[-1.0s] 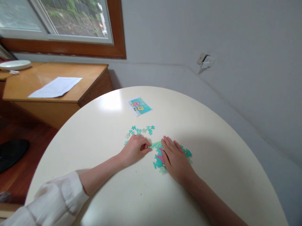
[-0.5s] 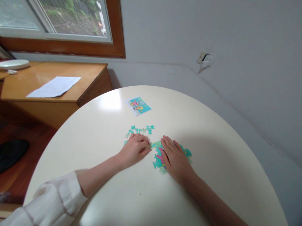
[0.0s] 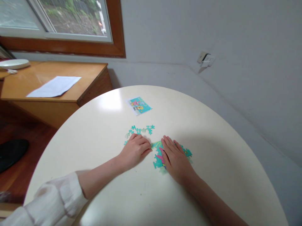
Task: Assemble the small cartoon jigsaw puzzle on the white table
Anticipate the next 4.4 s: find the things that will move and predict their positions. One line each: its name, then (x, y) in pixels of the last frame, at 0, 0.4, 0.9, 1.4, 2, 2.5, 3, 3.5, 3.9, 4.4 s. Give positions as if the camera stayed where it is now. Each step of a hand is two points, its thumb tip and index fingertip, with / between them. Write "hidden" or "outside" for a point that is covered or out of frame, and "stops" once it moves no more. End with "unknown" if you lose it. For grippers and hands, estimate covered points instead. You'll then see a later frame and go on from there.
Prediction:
left hand: (152, 149)/(150, 151) (149, 149)/(150, 152) (146, 147)/(150, 149) (148, 147)/(149, 151) (149, 148)/(150, 150) (149, 148)/(151, 150) (149, 148)/(154, 148) (151, 148)/(156, 146) stops

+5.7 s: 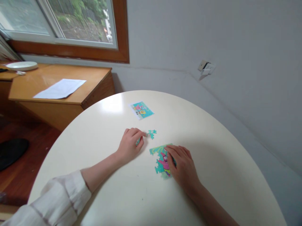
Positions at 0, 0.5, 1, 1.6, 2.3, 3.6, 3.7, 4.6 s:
left hand: (141, 138)/(146, 138) (127, 125)/(129, 124) (131, 126)/(130, 127) (129, 128)/(125, 131) (129, 126)/(126, 129) (136, 138)/(133, 136) stops

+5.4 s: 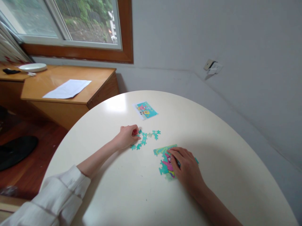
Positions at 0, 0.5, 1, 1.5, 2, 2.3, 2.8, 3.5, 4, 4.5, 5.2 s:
turquoise and green puzzle piece: (139, 132) (142, 133) (168, 159) (191, 144) (192, 144) (191, 145) (188, 145) (184, 151) (184, 153) stops
left hand: (140, 138)/(136, 136) (144, 135)/(139, 135) (169, 159)/(160, 162) (174, 180)/(180, 175) (175, 197)/(181, 180) (173, 191)/(179, 183) (173, 192)/(182, 183) (172, 190)/(181, 182) stops
right hand: (173, 155)/(167, 153) (172, 155)/(166, 152) (166, 165)/(163, 153) (193, 143)/(188, 139) (192, 142)/(191, 140) (190, 142)/(189, 141) (189, 144)/(186, 142) (185, 152)/(182, 152) (183, 155)/(182, 154) (182, 154)/(182, 154) (184, 153)/(189, 151)

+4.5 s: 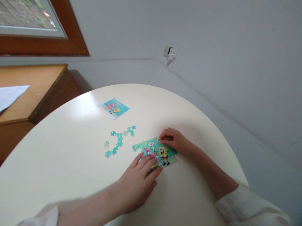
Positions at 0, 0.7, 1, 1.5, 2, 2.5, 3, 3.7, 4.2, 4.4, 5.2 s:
pale green puzzle piece: (106, 144) (106, 144) (106, 144) (106, 144) (106, 144) (106, 143) (106, 142) (143, 147) (162, 131) (168, 126) (165, 133)
left hand: (156, 181)/(163, 169) (155, 181)/(163, 169) (155, 180)/(163, 169) (147, 169)/(155, 169) (107, 126)/(110, 128) (106, 145)/(105, 141) (105, 145)/(105, 143) (140, 148)/(145, 148) (144, 159)/(150, 153) (148, 169)/(154, 154) (148, 173)/(154, 155)
right hand: (159, 142)/(159, 142) (160, 140)/(164, 137) (164, 130)/(163, 131) (148, 150)/(145, 135) (148, 150)/(145, 136) (149, 150)/(146, 136) (149, 150)/(146, 136) (148, 151)/(144, 147) (164, 132)/(162, 133) (169, 125)/(169, 125) (165, 133)/(164, 134)

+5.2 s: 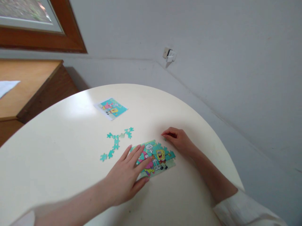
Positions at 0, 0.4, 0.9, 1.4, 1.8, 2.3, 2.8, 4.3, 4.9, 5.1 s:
pale green puzzle piece: (164, 136) (163, 137) (165, 133) (142, 166) (140, 167) (137, 169) (131, 179) (132, 181) (133, 182) (137, 179)
left hand: (145, 177)/(152, 159) (145, 178)/(152, 159) (147, 175)/(149, 154) (130, 159)/(141, 154) (129, 161)/(141, 155) (130, 161)/(141, 155) (130, 157)/(140, 153) (127, 153)/(137, 147) stops
right hand: (164, 136)/(162, 137) (163, 135)/(161, 136) (164, 131)/(164, 132) (141, 168)/(143, 167) (140, 173)/(139, 166) (141, 170)/(140, 169) (133, 183)/(134, 174) (134, 181)/(130, 181) (136, 178)/(135, 184) (138, 175)/(138, 180)

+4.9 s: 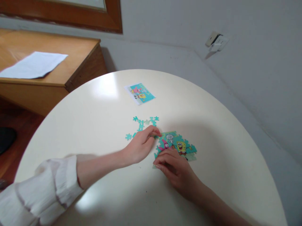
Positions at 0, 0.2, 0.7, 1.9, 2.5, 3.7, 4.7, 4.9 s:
pale green puzzle piece: (154, 166) (158, 165) (157, 164) (159, 163) stops
right hand: (157, 163)/(156, 168) (159, 161)/(158, 166) (160, 160)/(157, 166) (161, 165)/(158, 163) (161, 165)/(160, 164) (169, 160)/(159, 160) (171, 156)/(166, 159) (169, 156)/(166, 161)

